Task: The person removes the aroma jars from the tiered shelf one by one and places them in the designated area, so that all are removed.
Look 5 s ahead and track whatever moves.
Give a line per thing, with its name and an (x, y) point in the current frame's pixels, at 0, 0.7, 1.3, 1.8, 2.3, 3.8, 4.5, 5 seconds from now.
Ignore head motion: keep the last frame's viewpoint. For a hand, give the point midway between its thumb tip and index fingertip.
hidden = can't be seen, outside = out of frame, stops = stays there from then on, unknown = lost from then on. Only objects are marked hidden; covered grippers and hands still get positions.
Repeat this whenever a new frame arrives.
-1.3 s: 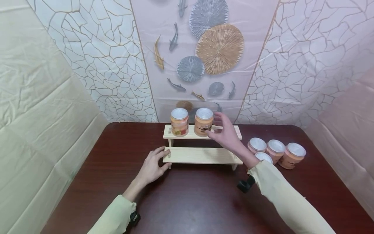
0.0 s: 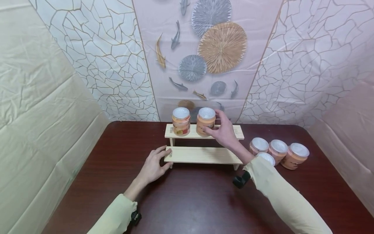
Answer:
orange aroma jar with white lid: (206, 122) (215, 120) (235, 119) (257, 123) (278, 130) (293, 158) (289, 166) (286, 168)
right hand: (211, 119) (221, 118) (241, 117) (263, 120) (284, 128) (301, 157) (295, 165) (292, 167)

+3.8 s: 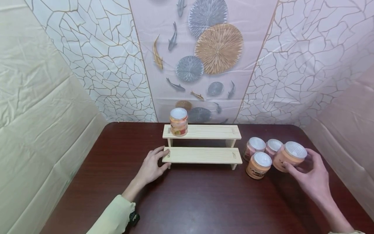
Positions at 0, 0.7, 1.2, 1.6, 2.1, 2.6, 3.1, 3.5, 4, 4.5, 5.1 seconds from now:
orange aroma jar with white lid: (289, 157) (285, 165) (282, 167) stops
right hand: (297, 156) (292, 163) (289, 166) (286, 167) (286, 167) (276, 144) (228, 130) (207, 125) (192, 120) (185, 119) (183, 119)

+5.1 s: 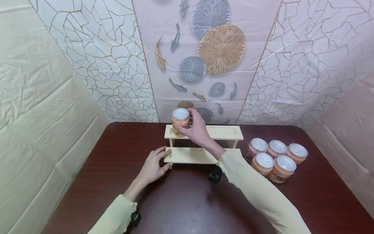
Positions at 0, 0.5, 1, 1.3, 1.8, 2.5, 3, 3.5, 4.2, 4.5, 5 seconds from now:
orange aroma jar with fruit label: (181, 122) (183, 122) (195, 122) (203, 122) (224, 119) (254, 123) (274, 126) (293, 134) (310, 146) (312, 153) (316, 159)
right hand: (185, 119) (187, 120) (199, 119) (208, 118) (229, 117) (260, 119) (281, 123) (299, 131) (317, 144) (320, 150) (324, 158)

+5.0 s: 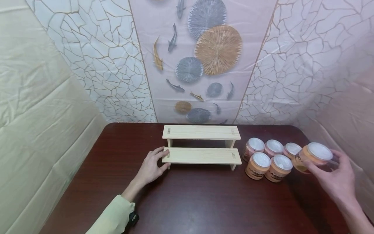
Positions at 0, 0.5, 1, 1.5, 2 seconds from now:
orange aroma jar with fruit label: (312, 158) (311, 164) (306, 170) (302, 172) hidden
right hand: (319, 157) (319, 162) (315, 168) (311, 170) unknown

